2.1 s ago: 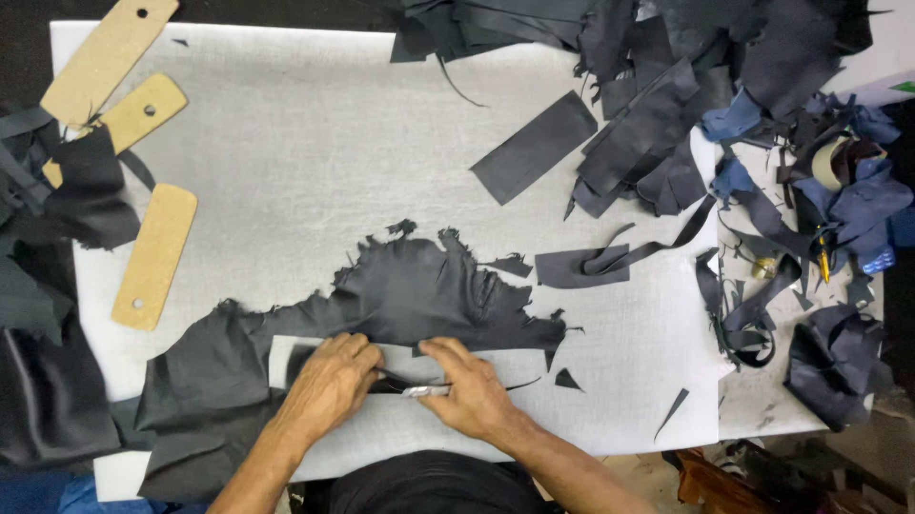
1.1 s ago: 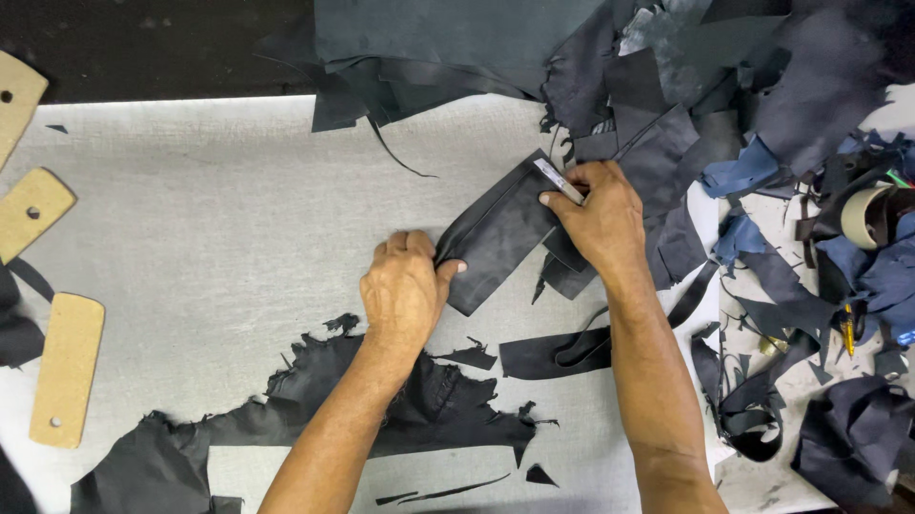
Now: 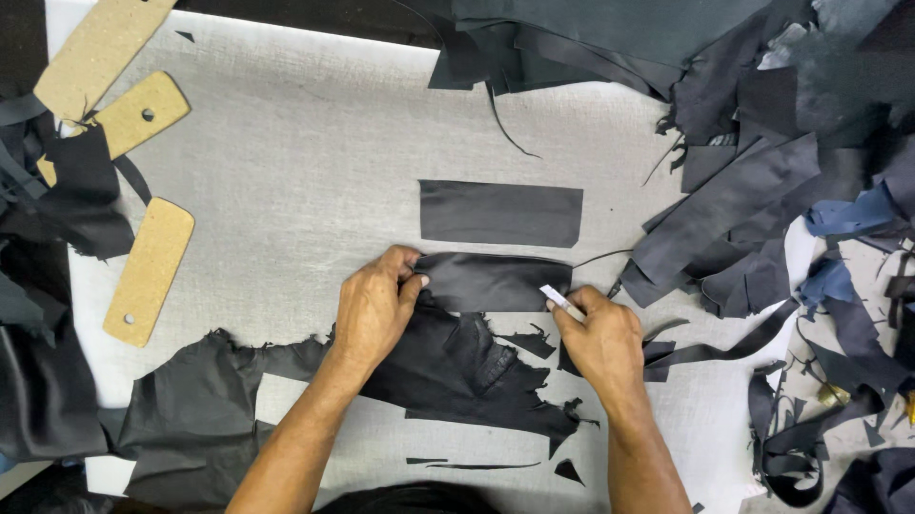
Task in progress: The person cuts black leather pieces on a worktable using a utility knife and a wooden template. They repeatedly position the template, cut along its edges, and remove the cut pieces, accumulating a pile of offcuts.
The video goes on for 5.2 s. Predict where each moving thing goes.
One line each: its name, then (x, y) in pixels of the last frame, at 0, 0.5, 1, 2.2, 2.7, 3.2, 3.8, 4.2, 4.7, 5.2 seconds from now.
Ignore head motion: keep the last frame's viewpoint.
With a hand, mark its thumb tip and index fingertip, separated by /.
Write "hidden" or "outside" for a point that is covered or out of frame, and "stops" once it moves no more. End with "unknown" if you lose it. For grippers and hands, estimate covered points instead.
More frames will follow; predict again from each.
silver utility knife: (562, 301) (582, 232) (637, 268) (649, 404) (654, 384) (649, 376) (657, 406) (638, 387) (624, 379) (627, 379)
wooden template with a hole: (149, 273) (149, 273) (149, 273) (149, 273) (149, 273) (149, 273) (175, 258) (163, 238) (173, 244) (391, 353)
ragged black leather sheet: (407, 364) (407, 364) (407, 364) (359, 364) (337, 346) (338, 352) (386, 356) (368, 356) (362, 364) (344, 343)
black leather rectangle: (493, 281) (507, 204) (477, 204) stops
left hand: (421, 271)/(413, 255) (434, 192)/(422, 172) (407, 221)/(401, 195) (457, 420)/(467, 343) (375, 329)/(375, 281) (363, 306)/(357, 260) (182, 291)/(159, 264) (171, 278)/(152, 257) (177, 283)/(157, 251) (402, 388)/(411, 348)
right hand: (556, 296)/(569, 300) (575, 234)/(593, 235) (601, 257)/(612, 256) (622, 389)/(619, 400) (628, 377)/(626, 391) (633, 366)/(636, 379) (647, 390)/(654, 400) (630, 372)/(629, 388) (621, 370)/(623, 386) (617, 363)/(619, 382)

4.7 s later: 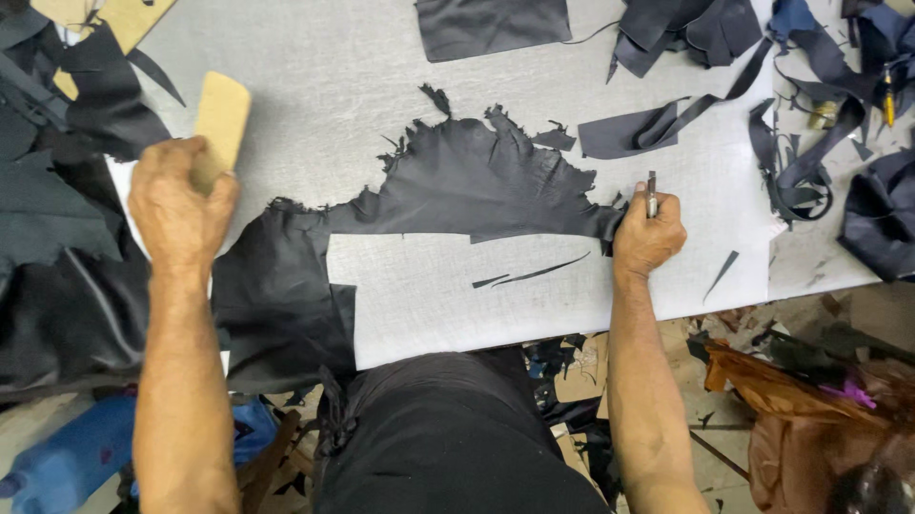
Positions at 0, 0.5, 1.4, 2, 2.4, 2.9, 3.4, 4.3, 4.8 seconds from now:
silver utility knife: (652, 196) (654, 192) (438, 202) (404, 190) (431, 197) (534, 231) (522, 292) (406, 256) (487, 247)
wooden template with a hole: (217, 136) (443, 203) (439, 214) (459, 213) (452, 218) (452, 217) (449, 215) (470, 220) (470, 219)
ragged black leather sheet: (429, 193) (429, 162) stops
left hand: (230, 177)/(204, 145) (459, 238)/(459, 197) (476, 285)/(444, 224) (478, 287)/(447, 230) (478, 289)/(449, 228) (494, 270)/(507, 215) (483, 229)/(492, 218) (458, 217)/(495, 211) (443, 210)/(492, 210)
right hand: (647, 188)/(651, 204) (643, 181)/(647, 199) (468, 212)/(449, 197) (430, 211)/(412, 182) (473, 218)/(453, 190) (539, 246)/(542, 227) (520, 306)/(525, 287) (431, 273)/(414, 258) (432, 252)/(413, 235)

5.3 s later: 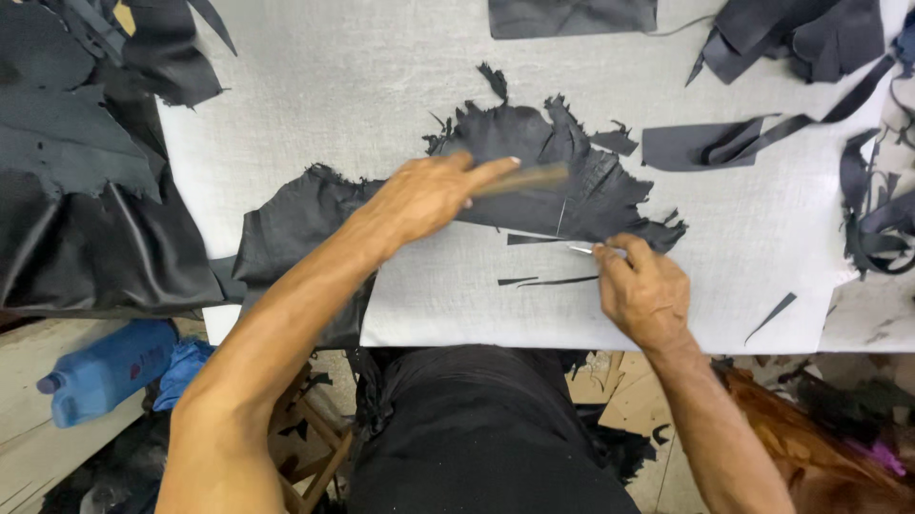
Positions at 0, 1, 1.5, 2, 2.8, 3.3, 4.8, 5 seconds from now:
silver utility knife: (600, 251) (751, 122) (657, 229) (734, 220) (584, 158) (630, 185) hidden hidden
wooden template with a hole: (512, 180) (349, 93) (530, 188) (533, 179) (527, 177) (544, 173) (563, 184) (545, 171)
left hand: (450, 182)/(498, 164) (378, 141)/(358, 98) (509, 209)/(516, 186) (540, 260)/(532, 194) (543, 261)/(535, 195) (574, 250)/(595, 188) (542, 178)/(578, 188) (519, 165)/(564, 173)
right hand: (604, 264)/(599, 246) (704, 155)/(730, 135) (637, 240)/(654, 252) (698, 241)/(721, 227) (604, 201)/(587, 165) (612, 210)/(621, 193) (517, 211)/(499, 187) (565, 219)/(543, 187)

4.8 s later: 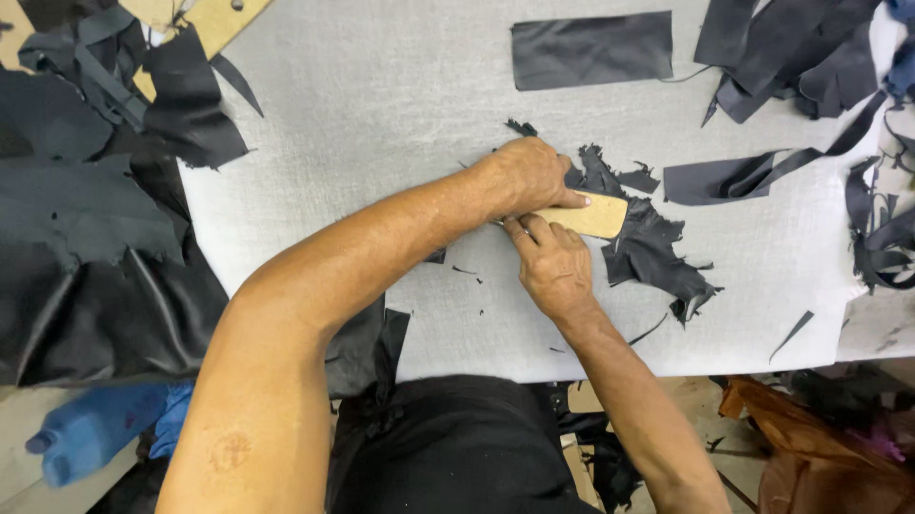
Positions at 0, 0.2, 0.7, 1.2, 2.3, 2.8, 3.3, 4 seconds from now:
silver utility knife: hidden hidden (640, 230) (695, 203) hidden (817, 269) stops
wooden template with a hole: (569, 211) (550, 199) (411, 90) (379, 114) stops
ragged black leather sheet: (365, 350) (365, 350) (365, 350) (365, 350) (365, 350) (365, 350) (297, 392) (523, 290)
narrow black leather strip: hidden hidden (542, 198) (591, 212) hidden hidden hidden hidden
jagged black leather offcut: hidden hidden hidden (671, 271) (638, 288) hidden hidden hidden
left hand: (544, 203)/(580, 209) (521, 192)/(565, 196) (457, 147)/(459, 112) (494, 179)/(481, 167) (614, 324)/(612, 305) (446, 344)/(442, 330) (334, 391)/(316, 392) (459, 241)/(446, 213)
right hand: (524, 239)/(505, 217) (572, 243)/(549, 214) (612, 226)/(632, 203) (658, 212)/(672, 200) (676, 334)/(674, 321) (573, 304)/(576, 277) (379, 271)/(395, 250) (645, 262)/(652, 247)

